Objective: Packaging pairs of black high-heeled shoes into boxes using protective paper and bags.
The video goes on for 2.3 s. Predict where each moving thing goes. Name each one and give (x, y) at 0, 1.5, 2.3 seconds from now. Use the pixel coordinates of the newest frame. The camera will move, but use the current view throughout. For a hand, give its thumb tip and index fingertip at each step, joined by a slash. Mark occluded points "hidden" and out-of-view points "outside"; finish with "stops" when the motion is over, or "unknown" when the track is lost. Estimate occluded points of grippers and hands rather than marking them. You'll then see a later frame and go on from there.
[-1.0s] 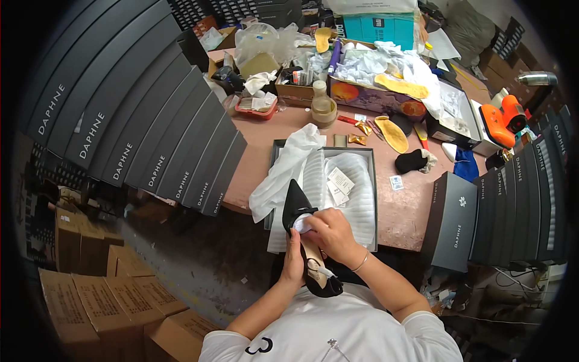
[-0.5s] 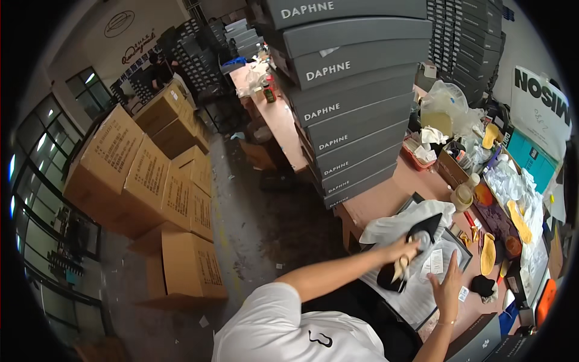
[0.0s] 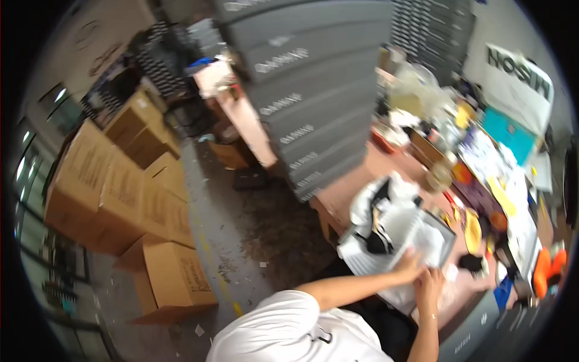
white ribbed protective sheet: (400, 244) (457, 272) (457, 272)
left hand: (425, 267)/(419, 252) (409, 233)/(417, 242) (419, 265)/(421, 259)
right hand: (418, 279)/(422, 271) (451, 231)/(461, 219) (419, 300)/(433, 287)

